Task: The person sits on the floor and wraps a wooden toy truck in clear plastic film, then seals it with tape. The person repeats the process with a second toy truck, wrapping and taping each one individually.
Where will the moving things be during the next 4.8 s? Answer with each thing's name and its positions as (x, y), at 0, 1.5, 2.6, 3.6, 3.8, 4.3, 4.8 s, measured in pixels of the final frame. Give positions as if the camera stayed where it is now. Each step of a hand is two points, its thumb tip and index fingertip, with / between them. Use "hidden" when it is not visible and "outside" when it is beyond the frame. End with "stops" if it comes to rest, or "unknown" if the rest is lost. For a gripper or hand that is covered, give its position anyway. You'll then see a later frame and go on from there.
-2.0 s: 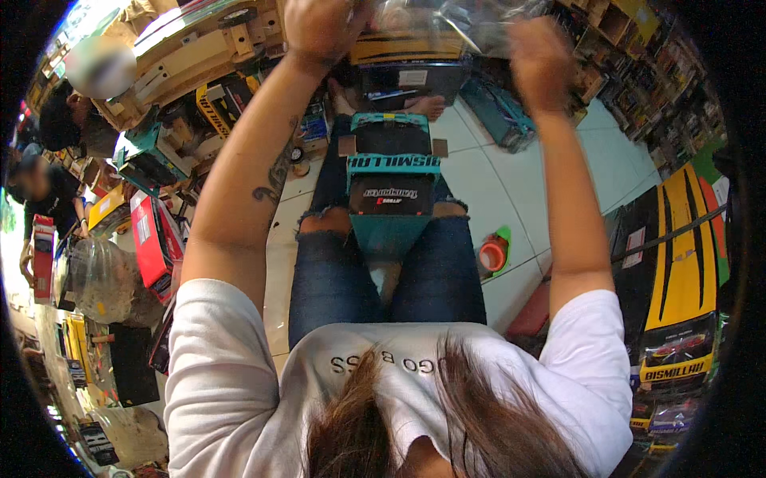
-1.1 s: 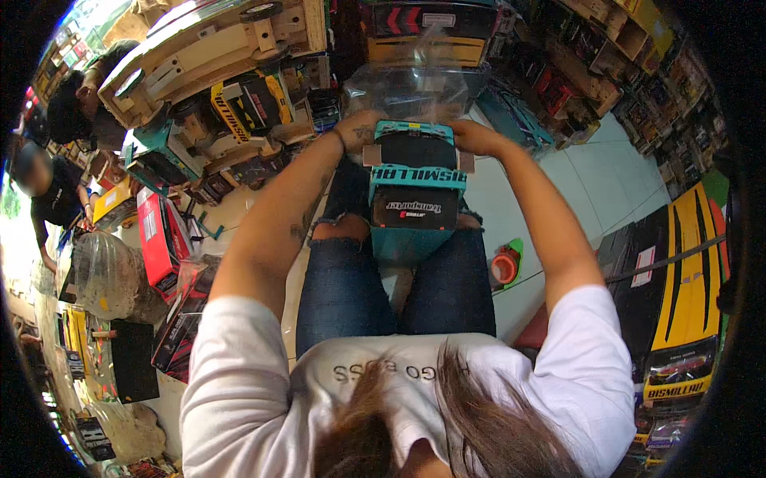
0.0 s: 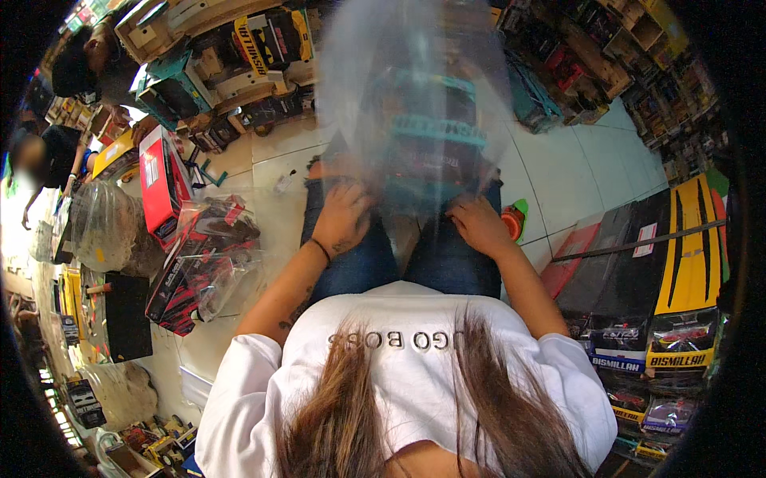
teal wooden toy truck: (431, 141) (452, 140) (393, 164) (425, 176) (432, 174) (428, 171) (445, 164)
clear plastic bag: (413, 102) (493, 112) (379, 174) (399, 153) (404, 151) (415, 158) (406, 170)
left hand: (367, 218)/(370, 206) (402, 138)/(397, 143) (332, 289)/(339, 275) (226, 123)/(221, 121) (219, 100)/(212, 86) (447, 83)/(418, 93) (390, 120)/(369, 110)
right hand: (455, 222)/(457, 213) (478, 158)/(478, 164) (370, 236)/(379, 219) (564, 112)/(548, 107) (555, 125)/(537, 128) (521, 160)/(518, 142) (473, 205)/(471, 127)

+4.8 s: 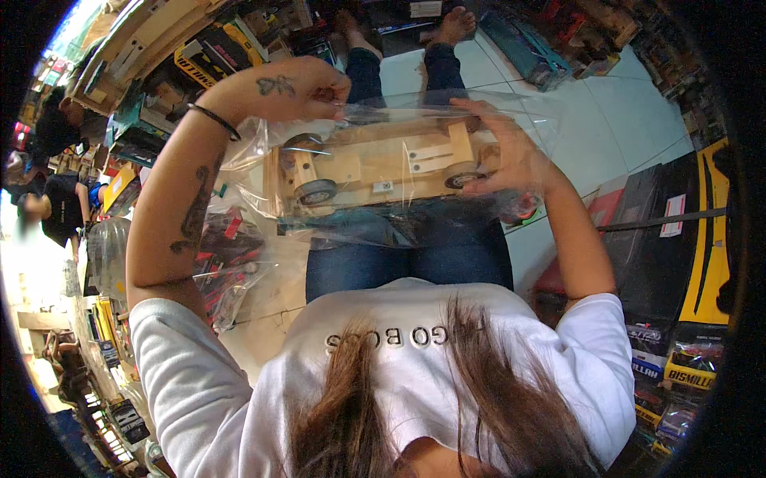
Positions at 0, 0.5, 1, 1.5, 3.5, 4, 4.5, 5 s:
teal wooden toy truck: (389, 177) (398, 182) (391, 187) (447, 64) (365, 141) (393, 144) (379, 142) (355, 156)
clear plastic bag: (383, 165) (396, 156) (382, 154) (402, 56) (348, 148) (373, 148) (360, 148) (326, 169)
left hand: (352, 115)/(329, 106) (339, 91)/(324, 81) (229, 122)/(214, 106) (245, 132)/(219, 87) (257, 172)/(277, 146) (286, 166)/(316, 120) (377, 249)/(341, 198) (422, 203)/(395, 127)
right hand: (468, 192)/(455, 102) (519, 164)/(490, 100) (585, 113)/(564, 126) unknown

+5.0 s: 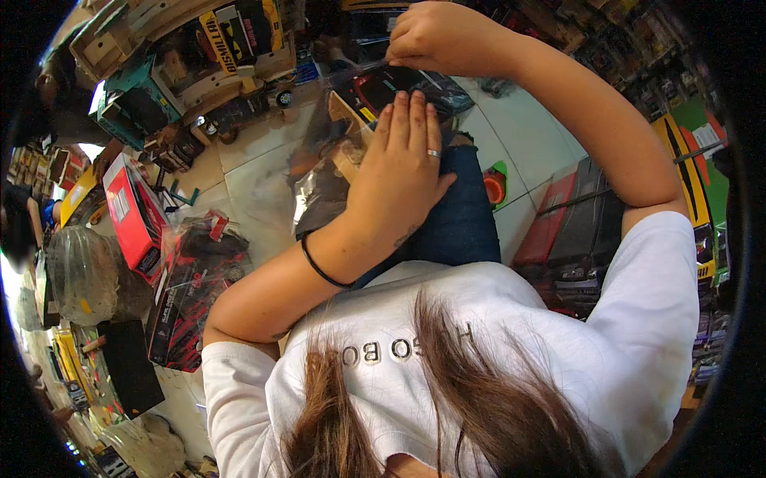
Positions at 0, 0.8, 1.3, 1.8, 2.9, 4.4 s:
teal wooden toy truck: (389, 131) (393, 135) (391, 130) (395, 105) (395, 121) (372, 102)
clear plastic bag: (359, 143) (350, 146) (359, 139) (373, 113) (377, 129) (352, 113)
left hand: (444, 172)/(430, 105) (436, 146)/(394, 88) (419, 128)/(400, 83) (406, 127)/(390, 89) (409, 120)/(398, 80) (418, 147)/(401, 99)
right hand: (407, 68)/(414, 63) (412, 79)/(402, 71) (426, 99)/(409, 85) (513, 82)/(529, 53) (419, 66)/(409, 64) (452, 89)/(440, 56)

